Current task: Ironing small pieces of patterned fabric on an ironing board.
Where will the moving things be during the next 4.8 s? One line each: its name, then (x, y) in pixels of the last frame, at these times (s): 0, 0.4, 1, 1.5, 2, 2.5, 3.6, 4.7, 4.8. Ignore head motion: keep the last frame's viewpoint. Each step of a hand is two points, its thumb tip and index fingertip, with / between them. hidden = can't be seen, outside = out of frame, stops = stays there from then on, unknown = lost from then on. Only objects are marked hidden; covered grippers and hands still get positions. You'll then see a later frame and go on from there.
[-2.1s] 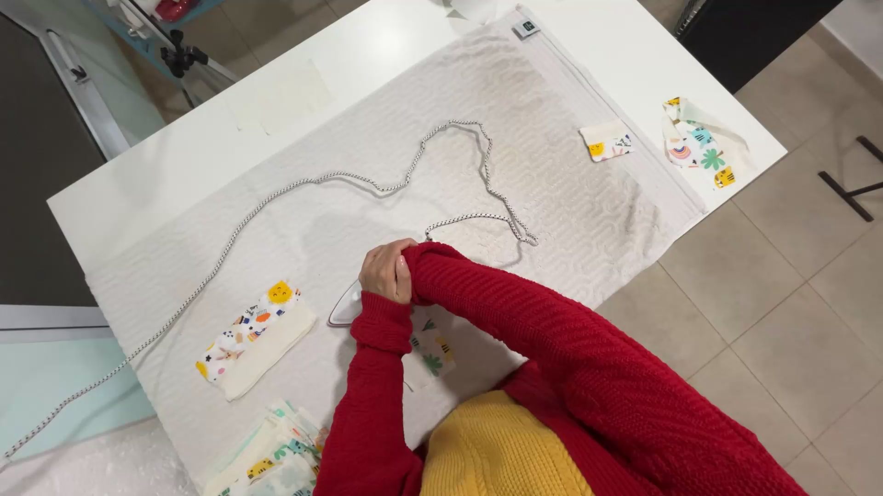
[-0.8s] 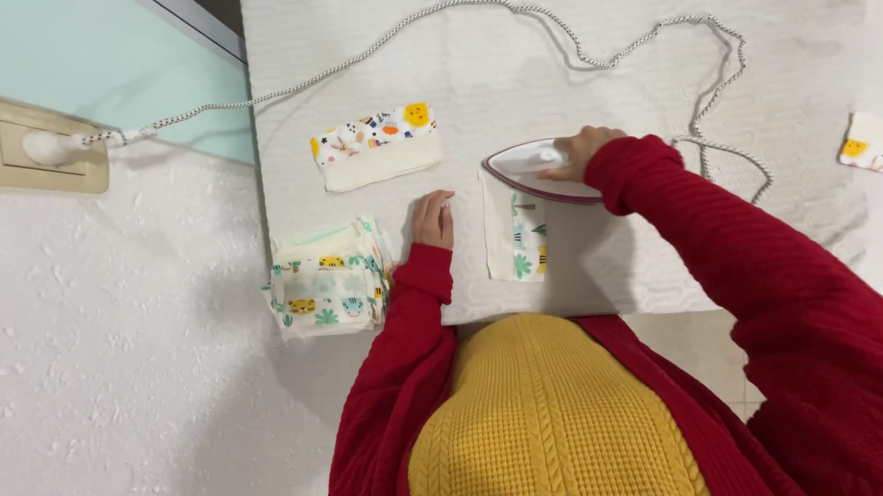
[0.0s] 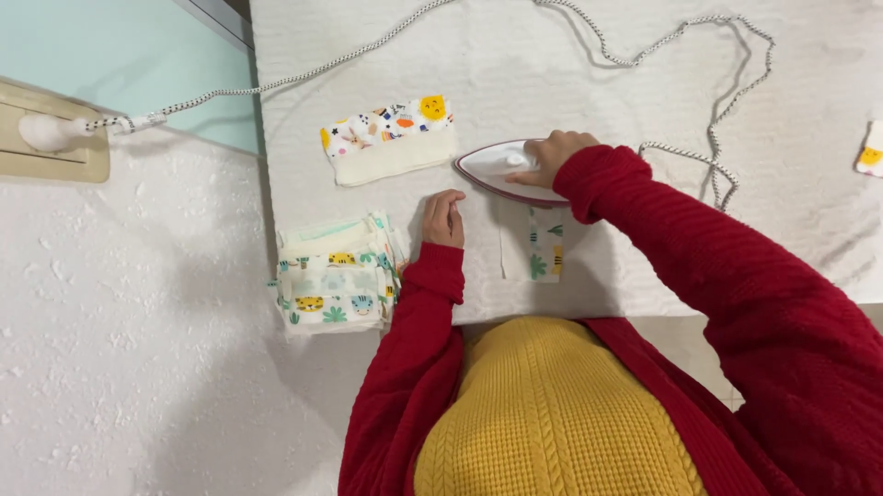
white and magenta steam iron: (531, 171) (528, 173) (577, 182) (660, 188) stops
jungle-print and cream fabric piece: (531, 237) (531, 237) (531, 237) (529, 225) (527, 223) (499, 219) (509, 223) stops
left hand: (451, 204)/(460, 194) (447, 211)/(458, 198) (477, 187)/(481, 178) (529, 172)/(527, 166) (536, 181)/(536, 162) (482, 272)/(457, 245) (480, 176)/(487, 169) (507, 203)/(511, 171) (506, 203)/(510, 173)
right hand: (506, 183)/(539, 166) (506, 183)/(539, 168) (562, 183)/(597, 173) (642, 178)/(688, 173) (535, 238)/(546, 198) (514, 185)/(514, 161) (532, 168)/(530, 165) (536, 173)/(530, 168) (540, 175)/(533, 169)

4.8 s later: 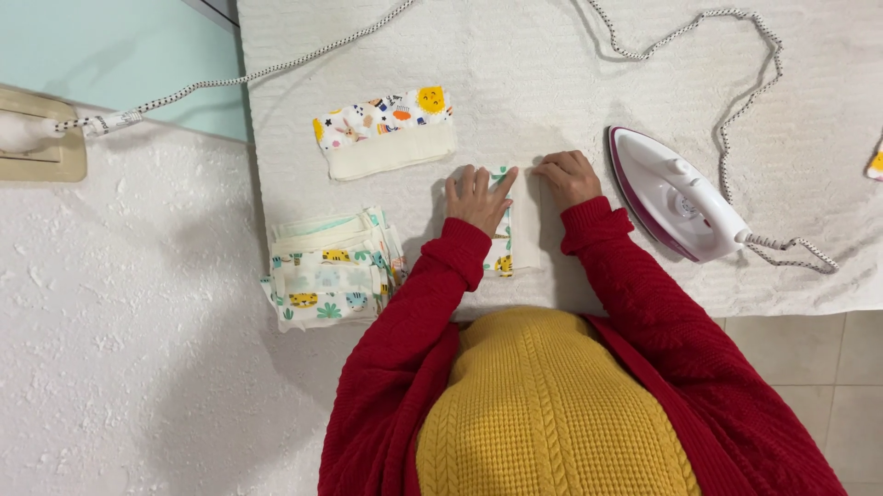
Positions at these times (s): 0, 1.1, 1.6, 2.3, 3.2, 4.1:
white and magenta steam iron: (676, 193) (676, 193) (676, 193) (622, 186) (549, 172) (521, 163)
left hand: (509, 201)/(515, 170) (512, 201)/(512, 169) (523, 201)/(526, 167) (525, 200)/(528, 167) (489, 208)/(476, 180) (491, 292)/(505, 282)
right hand: (546, 173)/(539, 167) (545, 172)/(541, 166) (553, 179)/(541, 167) (609, 177)/(636, 175) (534, 186)/(568, 161) (501, 183)/(534, 153)

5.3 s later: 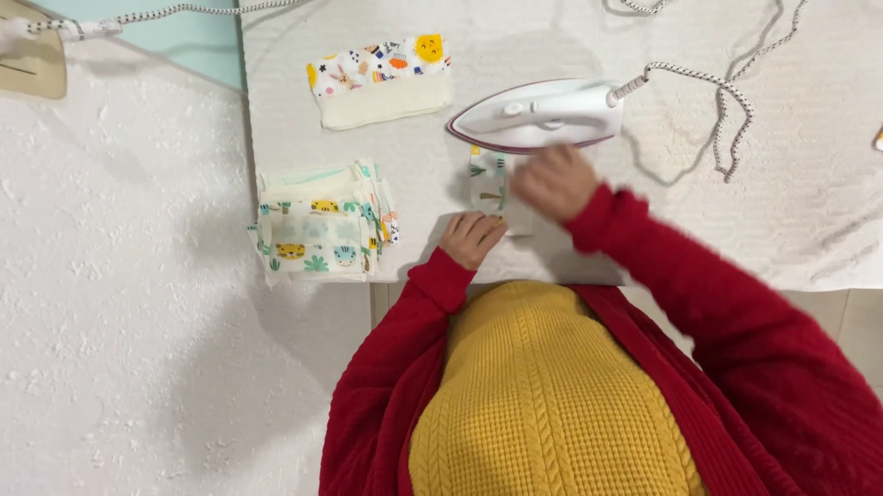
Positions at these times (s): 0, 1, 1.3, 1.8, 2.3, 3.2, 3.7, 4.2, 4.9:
white and magenta steam iron: (541, 116) (541, 116) (541, 116) (541, 116) (541, 116) (559, 124) (612, 144) (593, 192) (564, 242)
left hand: (489, 234)/(501, 222) (481, 238)/(492, 230) (479, 237)/(508, 231) (467, 239)/(497, 233) (452, 247)/(475, 238) (454, 246)/(472, 234) (456, 244)/(474, 233) (458, 243)/(474, 232) (457, 241)/(464, 240)
right hand: (519, 182)/(522, 178) (541, 238)/(527, 228) (539, 237)/(524, 228) (543, 238)/(526, 230) (561, 236)/(543, 225) (535, 136)/(569, 118) (593, 142)/(628, 135) (580, 199)/(593, 185) (536, 263)/(565, 247)

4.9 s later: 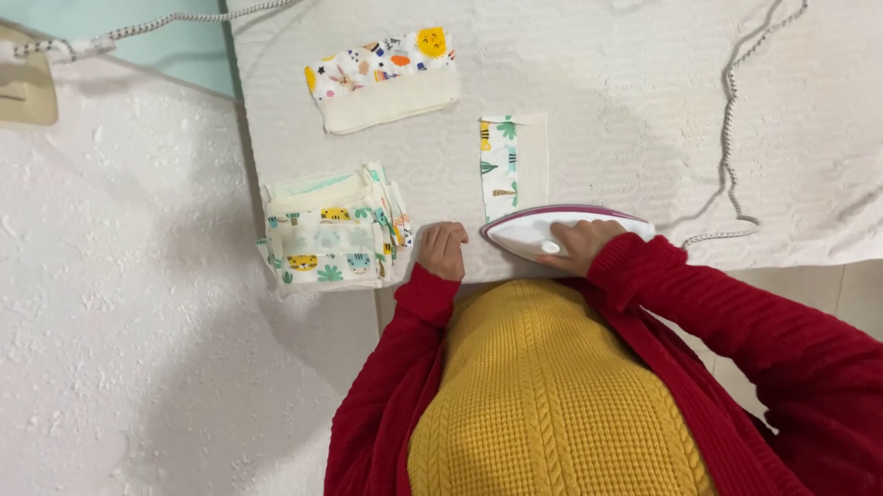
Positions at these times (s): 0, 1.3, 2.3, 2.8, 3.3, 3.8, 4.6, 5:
white and magenta steam iron: (563, 236) (629, 142) (674, 132) stops
jungle-print and cream fabric piece: (513, 167) (520, 167) (383, 228) (326, 250) (332, 244) (330, 243) (304, 247) (306, 245)
sun-print and cream fabric piece: (382, 80) (382, 80) (382, 80) (382, 80) (382, 80) (361, 65) (364, 70) (353, 76)
left hand: (454, 239)/(462, 239) (501, 117)/(509, 111) (331, 215)/(306, 202) (288, 245)/(264, 234) (312, 223)/(295, 208) (312, 223)/(293, 207) (336, 213)/(311, 190) (371, 193)/(350, 161)
right hand: (536, 258)/(565, 240) (604, 137)/(636, 141) (437, 218)/(412, 182) (421, 93)/(416, 94) (436, 84)/(439, 75) (432, 79)/(434, 75) (430, 71)/(434, 67) (436, 71)/(427, 59)

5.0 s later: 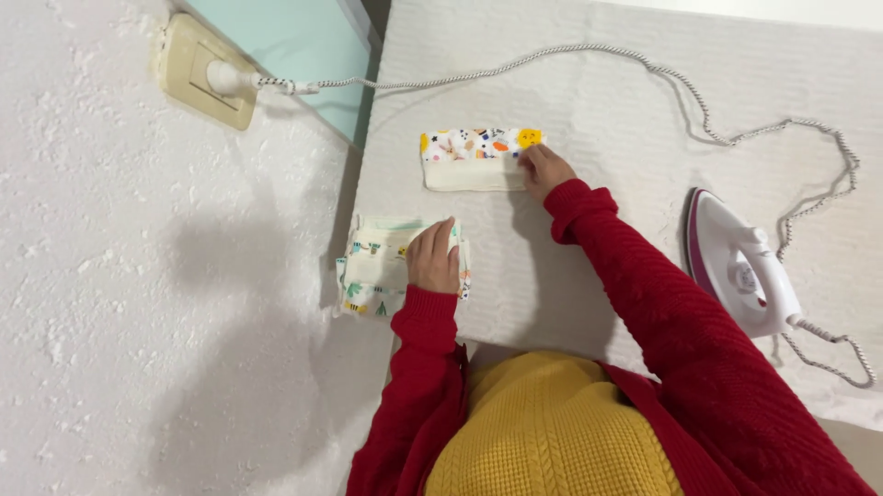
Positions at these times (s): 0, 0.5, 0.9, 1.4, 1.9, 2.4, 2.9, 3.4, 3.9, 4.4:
white and magenta steam iron: (740, 266) (740, 266) (740, 266) (712, 260) (563, 267) (631, 246) (535, 265) (630, 254) (736, 261) (769, 268)
sun-print and cream fabric piece: (483, 158) (556, 232) (587, 264) (581, 250) (593, 234) (593, 234) (593, 234) (593, 234) (616, 238) (659, 269)
left hand: (456, 249)/(450, 219) (514, 243)/(510, 233) (523, 265)/(519, 259) (507, 254)/(500, 258) (507, 253)/(500, 264) (502, 254)/(496, 265) (490, 273)/(488, 286) (522, 256)/(515, 259) (577, 233)/(573, 220) (597, 263)/(603, 237)
right hand: (528, 172)/(524, 162) (579, 234)/(583, 216) (613, 238)/(614, 228) (712, 254)/(724, 278) (547, 281)/(574, 280) (626, 241)/(649, 257) (530, 273)/(552, 275) (629, 248)/(651, 259) (740, 249)/(775, 260) (607, 286)/(629, 232)

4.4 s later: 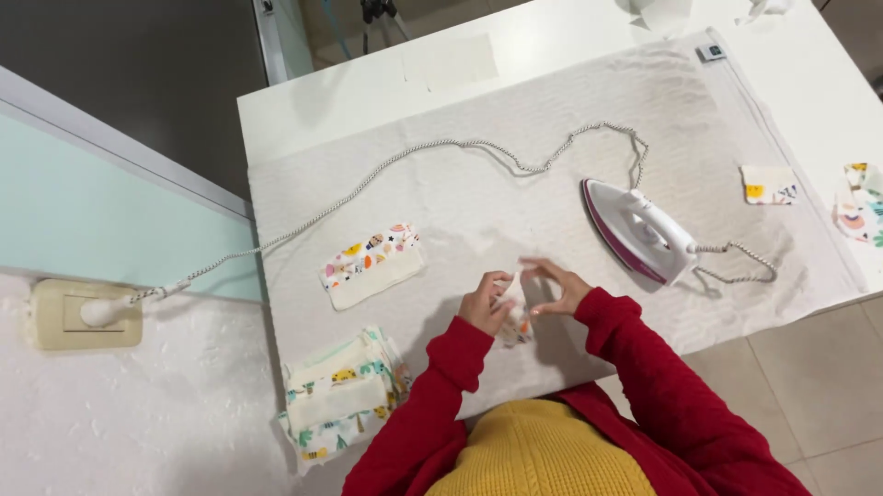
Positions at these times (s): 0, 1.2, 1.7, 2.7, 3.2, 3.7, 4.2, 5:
sun-print and cream fabric piece: (512, 306) (459, 297) (460, 264) (467, 280) (466, 281) (460, 281) (455, 273) (464, 268)
left hand: (513, 300)/(504, 277) (459, 286)/(448, 284) (457, 279)/(455, 276) (494, 299)/(480, 269) (497, 303)/(475, 272) (470, 278)/(461, 266) (457, 282)/(461, 272) (475, 297)/(472, 272)
right hand: (529, 317)/(520, 262) (479, 271)/(477, 250) (499, 262)/(492, 251) (503, 266)/(493, 262) (503, 268)/(491, 262) (476, 272)/(473, 261) (482, 270)/(482, 267) (482, 268)/(482, 264)

